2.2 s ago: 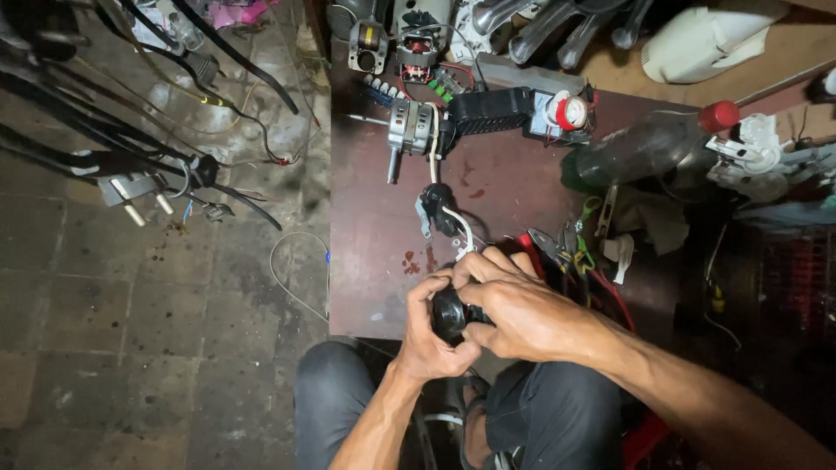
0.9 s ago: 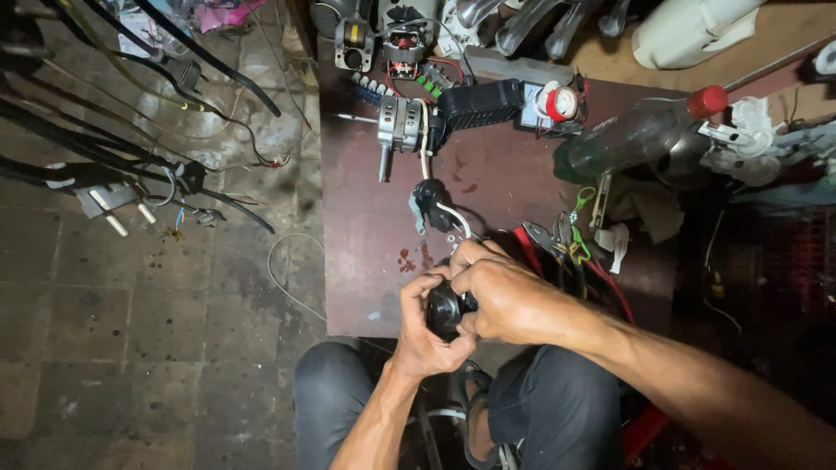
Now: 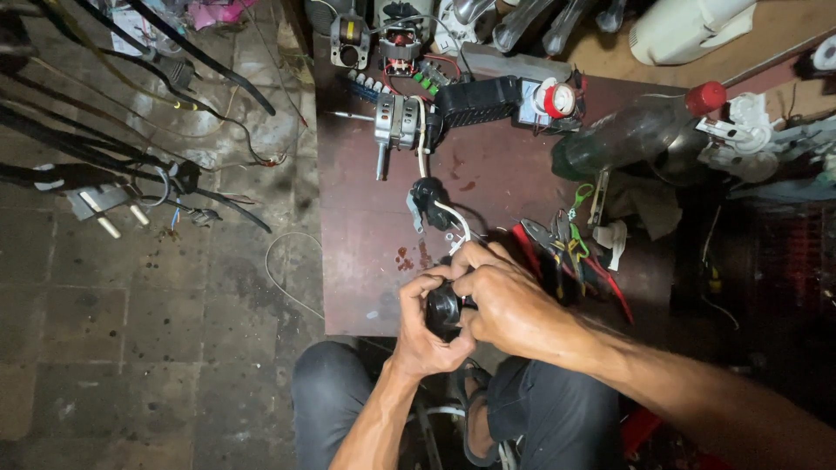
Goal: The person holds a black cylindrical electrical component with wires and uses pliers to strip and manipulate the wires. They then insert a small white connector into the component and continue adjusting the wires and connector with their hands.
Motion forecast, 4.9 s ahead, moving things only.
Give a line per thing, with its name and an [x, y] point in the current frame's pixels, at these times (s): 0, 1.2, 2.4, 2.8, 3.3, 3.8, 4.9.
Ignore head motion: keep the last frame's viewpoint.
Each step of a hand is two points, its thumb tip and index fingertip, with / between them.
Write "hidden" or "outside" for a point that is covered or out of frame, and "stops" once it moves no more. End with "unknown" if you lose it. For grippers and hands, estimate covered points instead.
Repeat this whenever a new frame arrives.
right hand: [465, 324]/[465, 311] [461, 325]/[469, 317] [458, 315]/[452, 296] [456, 317]/[453, 299] [447, 320]/[445, 299] [449, 318]/[448, 304] [449, 329]/[455, 312]

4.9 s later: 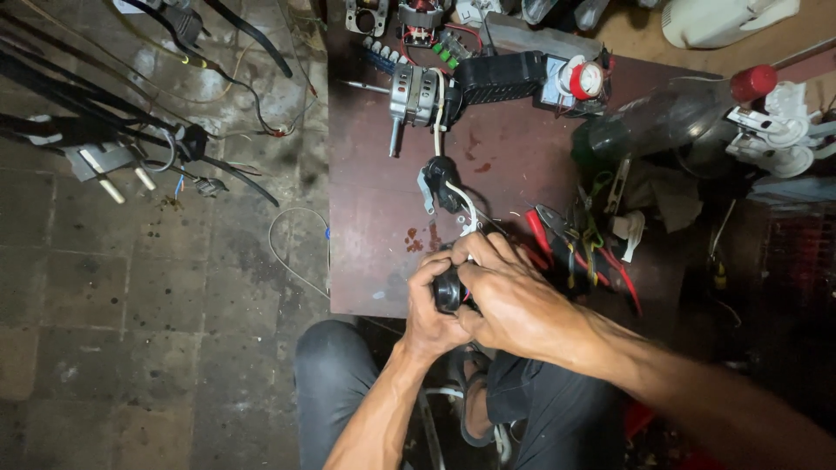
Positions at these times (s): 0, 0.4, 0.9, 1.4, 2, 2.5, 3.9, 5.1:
black cylindrical component with wires: [449, 290] [455, 289] [466, 284] [457, 279] [446, 278] [436, 276] [457, 260] [451, 253]
small white connector: hidden hidden hidden [482, 301] [523, 278] [514, 247] hidden hidden
left hand: [492, 306]/[448, 265] [490, 307]/[454, 260] [501, 308]/[466, 254] [495, 310]/[456, 255] [478, 324]/[437, 251] [467, 323]/[422, 250] [463, 278]/[425, 230] [490, 298]/[440, 230]
right hand: [462, 314]/[468, 297] [467, 319]/[471, 290] [477, 308]/[485, 278] [495, 316]/[487, 284] [524, 296]/[527, 267] [512, 261]/[521, 239] [479, 272]/[476, 258] [498, 251]/[481, 236]

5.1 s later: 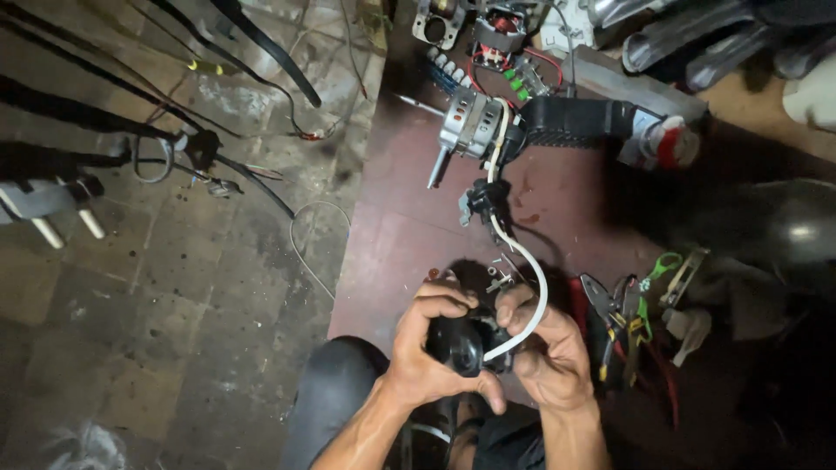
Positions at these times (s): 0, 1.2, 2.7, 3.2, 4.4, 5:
black cylindrical component with wires: [468, 343] [483, 365] [474, 372] [475, 377] [496, 370] [493, 375]
left hand: [504, 413]/[460, 311] [467, 434]/[484, 329] [395, 422]/[480, 338] [400, 427]/[483, 343] [439, 352]/[484, 317] [423, 366]/[488, 307]
right hand: [527, 361]/[509, 331] [550, 319]/[532, 314] [560, 314]/[546, 319] [557, 319]/[546, 323] [550, 293]/[533, 306] [559, 301]/[548, 305]

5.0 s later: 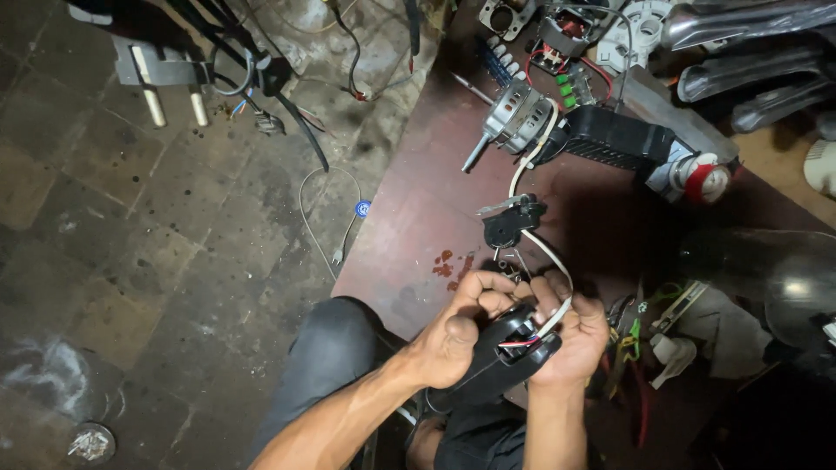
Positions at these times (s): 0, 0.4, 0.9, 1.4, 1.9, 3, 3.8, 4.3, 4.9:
black cylindrical component with wires: [507, 352] [502, 351] [500, 350] [516, 349] [501, 319] [477, 308] [491, 307] [505, 301] [489, 283]
left hand: [456, 325]/[512, 290] [445, 304]/[511, 284] [453, 299]/[508, 286] [468, 348]/[508, 299] [486, 370]/[476, 282] [507, 361]/[477, 277] [511, 361]/[492, 273] [516, 345]/[511, 270] [502, 321]/[487, 253]
right hand: [579, 298]/[568, 300] [578, 300]/[565, 300] [575, 297]/[562, 297] [590, 306]/[567, 305] [562, 333]/[551, 323] [507, 336]/[524, 275] [525, 315]/[542, 275] [535, 304]/[545, 275] [671, 311]/[645, 319]

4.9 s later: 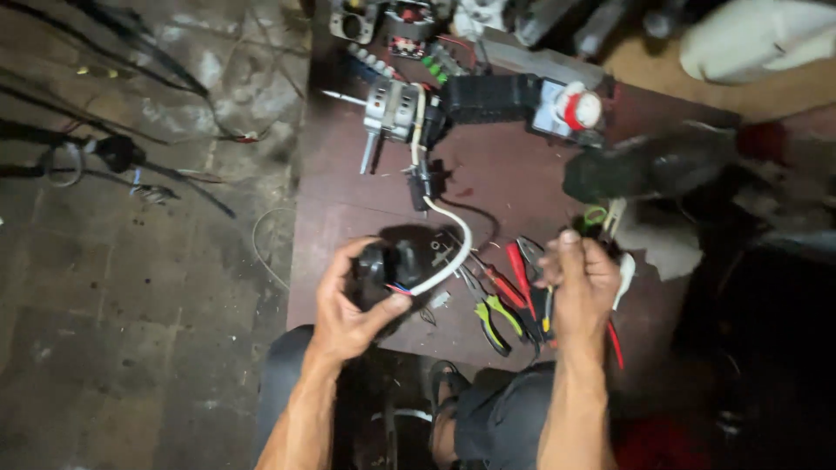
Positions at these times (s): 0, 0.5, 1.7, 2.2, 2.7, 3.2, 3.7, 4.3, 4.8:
black cylindrical component with wires: [387, 268] [350, 262] [364, 283] [372, 295] [382, 293] [351, 282] [356, 269] [343, 264] [342, 268]
slim red-handled tool: hidden hidden [639, 319] [421, 292] [418, 272] [510, 232] hidden hidden hidden
left hand: [408, 298]/[378, 242] [382, 290]/[336, 240] [395, 311]/[363, 255] [401, 325]/[360, 271] [403, 320]/[360, 276] [371, 317]/[319, 264] [376, 305]/[320, 253] [362, 284]/[308, 238] [358, 281]/[306, 236]
right hand: [568, 233]/[552, 249] [511, 286]/[518, 278] [642, 347]/[645, 330] [477, 280]/[471, 296] [463, 259]/[472, 273] [549, 234]/[561, 253] [478, 281]/[478, 270] [447, 305]/[437, 296] [446, 306]/[442, 309]

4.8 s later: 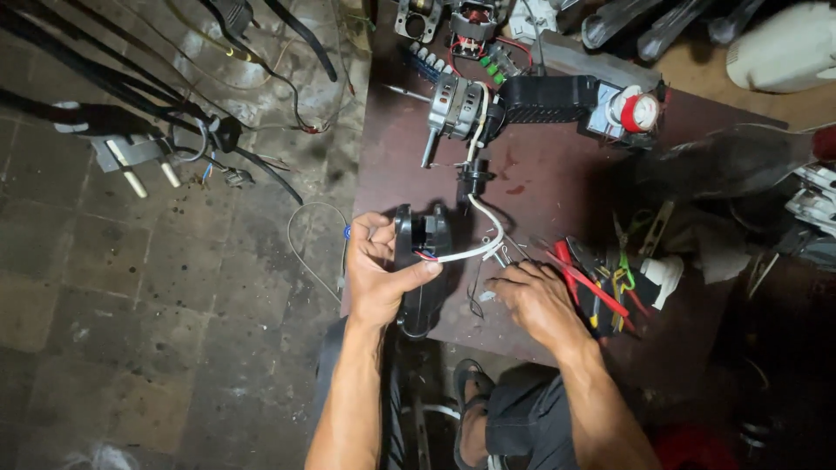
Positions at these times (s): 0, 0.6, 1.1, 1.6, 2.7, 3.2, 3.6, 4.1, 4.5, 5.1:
black cylindrical component with wires: [422, 255] [428, 256] [434, 255] [439, 246] [456, 247] [450, 249] [455, 253] stops
small white connector: [487, 296] [491, 293] [506, 286] [507, 278] [488, 293] [500, 311] [527, 294] [508, 283] [494, 276] [490, 279]
left hand: [439, 268]/[387, 222] [443, 275]/[392, 226] [451, 294]/[402, 231] [453, 281]/[408, 235] [472, 276]/[420, 237] [464, 287]/[420, 234] [466, 292]/[425, 235] [457, 289]/[430, 233] [448, 283]/[439, 225] [456, 285]/[433, 230]
right hand: [503, 301]/[500, 303] [499, 301]/[497, 294] [513, 298]/[514, 283] [514, 284]/[510, 279] [501, 308]/[490, 286] [504, 326]/[499, 303] [522, 310]/[529, 289] [506, 294]/[512, 276] [497, 288]/[496, 276] [493, 294]/[490, 274]

